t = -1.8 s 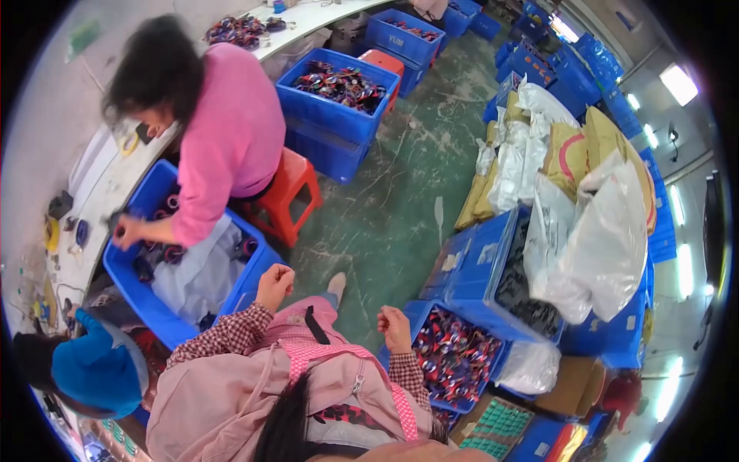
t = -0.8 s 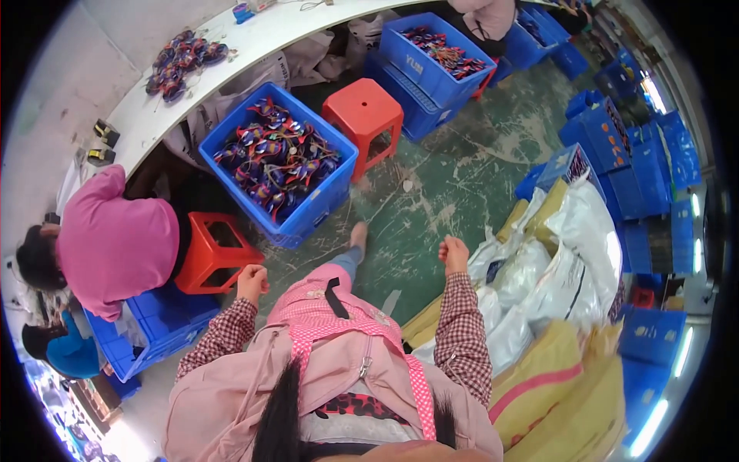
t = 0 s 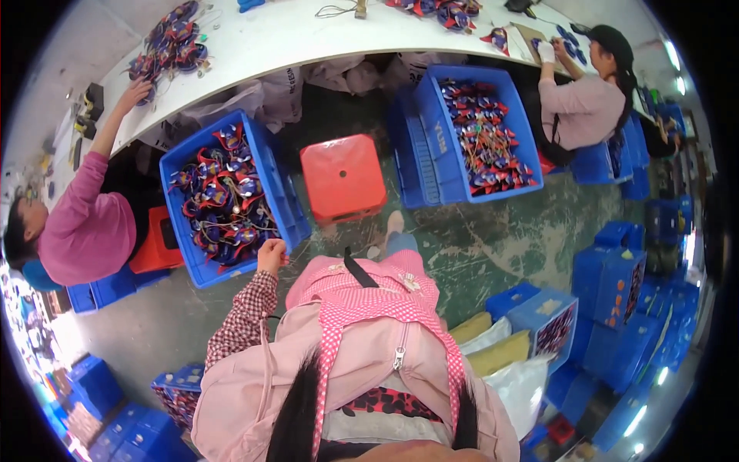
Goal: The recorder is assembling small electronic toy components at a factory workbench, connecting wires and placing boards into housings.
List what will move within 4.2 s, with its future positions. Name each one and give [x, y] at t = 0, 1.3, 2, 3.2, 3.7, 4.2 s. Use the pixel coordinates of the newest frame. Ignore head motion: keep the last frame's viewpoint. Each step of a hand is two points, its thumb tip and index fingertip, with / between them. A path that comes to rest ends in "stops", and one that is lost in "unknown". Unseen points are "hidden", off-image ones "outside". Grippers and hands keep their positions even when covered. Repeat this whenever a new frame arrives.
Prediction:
left hand: [283, 242]/[284, 244] [285, 108]/[276, 105] [273, 118]/[265, 95] outside outside outside
right hand: [426, 317]/[426, 315] [454, 221]/[454, 227] [417, 198]/[420, 204] [418, 154]/[424, 160] [410, 10]/[410, 9] outside

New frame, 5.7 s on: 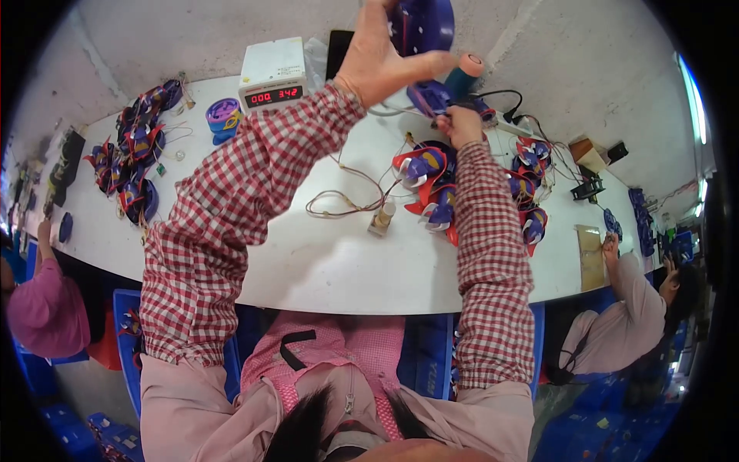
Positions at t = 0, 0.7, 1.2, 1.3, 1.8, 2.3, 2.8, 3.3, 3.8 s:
round purple toy base: [423, 25] [421, 13] [419, 4] [419, 2] [214, 143] [228, 164] [408, 213] [473, 233] [461, 251]
round purple toy base: [430, 99] [473, 89] stops
purple toy figure with red cape: hidden [422, 127] [515, 114] [521, 98] [336, 127] [297, 111] [313, 111] [332, 100] [347, 110]
small circuit board with wire bundle: hidden hidden [555, 70] [561, 52] [331, 87] [297, 128] [315, 118] [338, 106] [338, 106]
left hand: [456, 60]/[399, 3] [495, 10]/outside [464, 6]/outside [441, 15]/outside [257, 168]/[204, 125] [206, 159]/[259, 130] [318, 168]/[342, 167] [356, 154]/[353, 97] [348, 115]/[351, 96]
right hand: [448, 105]/[444, 106] [433, 113]/[433, 116] [551, 66]/[539, 73] [552, 53]/[540, 58] [336, 89]/[339, 94] [319, 132]/[307, 110] [431, 162]/[422, 160] [505, 202]/[492, 198] [488, 230]/[480, 226]

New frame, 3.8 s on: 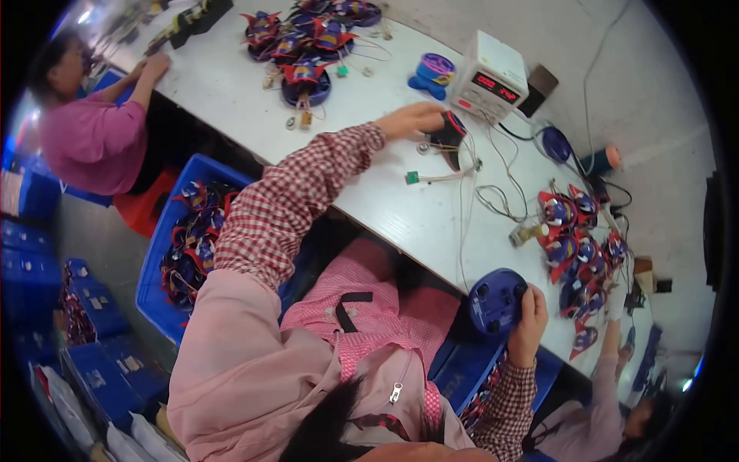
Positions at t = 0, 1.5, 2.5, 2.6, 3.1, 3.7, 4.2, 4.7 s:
round purple toy base: [499, 301] [477, 250] [468, 242] [466, 239] [468, 253] [465, 238] [481, 228] [481, 228]
purple toy figure with red cape: [447, 133] [378, 123] stops
wired test plug with white knob: [528, 233] [528, 233] [491, 236] [485, 238] [489, 250] [490, 233] stops
left hand: [448, 139]/[450, 116] [379, 97]/[373, 88] [457, 218]/[458, 210] [456, 218]/[457, 209] [460, 232]/[462, 219] [449, 245]/[451, 232] [381, 192]/[381, 184] [389, 159]/[371, 120]
right hand: [529, 293]/[522, 286] [499, 238]/[497, 233] [483, 233]/[490, 228] [477, 236]/[486, 229] [478, 250]/[483, 248] [481, 232]/[487, 229] [453, 237]/[464, 225] [422, 182]/[436, 179]

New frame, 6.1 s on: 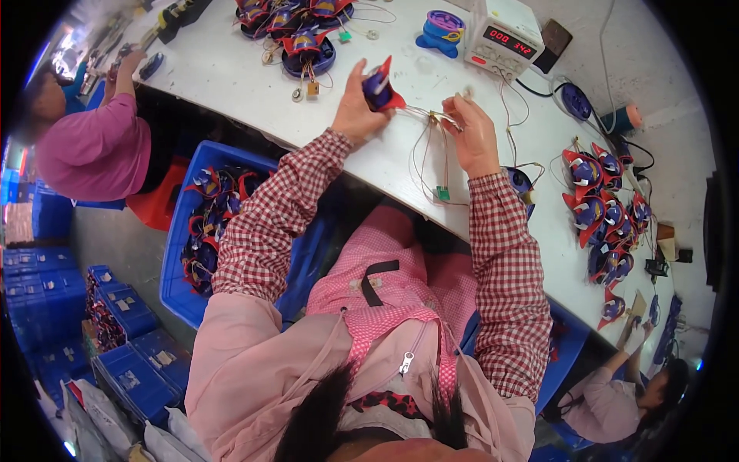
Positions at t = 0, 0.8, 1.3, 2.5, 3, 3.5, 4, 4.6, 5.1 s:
purple toy figure with red cape: [379, 90] [385, 104] stops
small green wired circuit board: [442, 193] [442, 188] [445, 184] [440, 183] [431, 188] hidden hidden [418, 208] [418, 208]
small circuit board with wire bundle: [434, 118] [426, 120] [426, 120] [426, 120] [426, 120] [426, 120] [426, 120] [420, 125] [417, 129]
left hand: [393, 116]/[368, 63] [399, 177]/[400, 150] [430, 192]/[433, 180] [434, 176]/[431, 189] [427, 182]/[426, 193] [428, 203]/[423, 216] [430, 199]/[425, 209] [388, 186]/[386, 179] [408, 186]/[414, 167]
right hand: [457, 100]/[449, 101] [440, 192]/[450, 186] [451, 183]/[447, 185] [449, 182]/[447, 178] [437, 193]/[439, 186] [441, 206]/[441, 205] [451, 125]/[450, 117] [422, 124]/[426, 116] [420, 128]/[428, 127]

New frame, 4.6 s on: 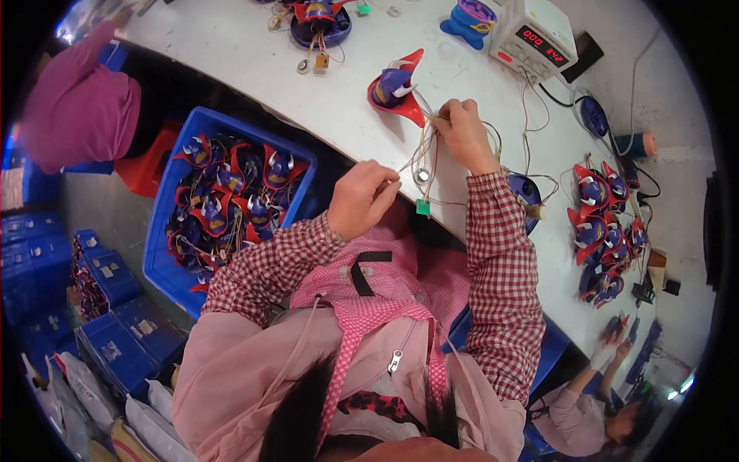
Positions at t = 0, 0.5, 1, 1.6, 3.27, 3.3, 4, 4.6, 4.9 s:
small circuit board with wire bundle: [436, 120] [432, 123] [444, 121] [451, 131] stops
left hand: [394, 184]/[393, 177] [416, 186]/[425, 167] [422, 185]/[432, 173] [186, 190]/[169, 174] [384, 261]/[381, 250] [382, 253]/[379, 242] [496, 235]/[515, 190] [334, 229]/[319, 203] [336, 239]/[323, 217]
right hand: [438, 119]/[443, 112] [435, 124]/[444, 123] [443, 123]/[449, 116] [276, 169]/[274, 153] [418, 243]/[407, 243] [425, 249]/[414, 248] [529, 224]/[550, 205] [457, 272]/[462, 257] [403, 283]/[405, 274]

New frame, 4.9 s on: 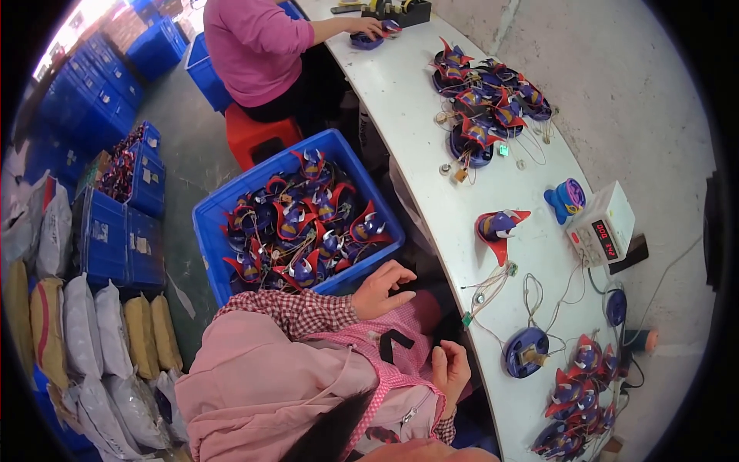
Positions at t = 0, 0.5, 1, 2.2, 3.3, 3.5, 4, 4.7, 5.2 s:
round purple toy base: [366, 39] [366, 39] [402, 138] [415, 164] [538, 420] [533, 421] [532, 429] stops
purple toy figure with red cape: [390, 28] [390, 28] [393, 94] [380, 85] [576, 398] [555, 403] [555, 408] [547, 395] [547, 395]
left hand: [410, 296]/[412, 276] [366, 190]/[356, 170] [403, 95]/[385, 63] [387, 92]/[379, 74] [570, 411]/[593, 400] [549, 416]/[571, 402] [538, 416]/[565, 395] [478, 271]/[486, 255] [466, 278]/[474, 272]
right hand: [439, 350]/[443, 344] [432, 306]/[435, 298] [418, 155]/[436, 158] [435, 182]/[441, 178] [540, 440]/[544, 434] [539, 439]/[543, 434] [532, 446]/[535, 443] [512, 411]/[517, 407] [502, 287]/[505, 283]

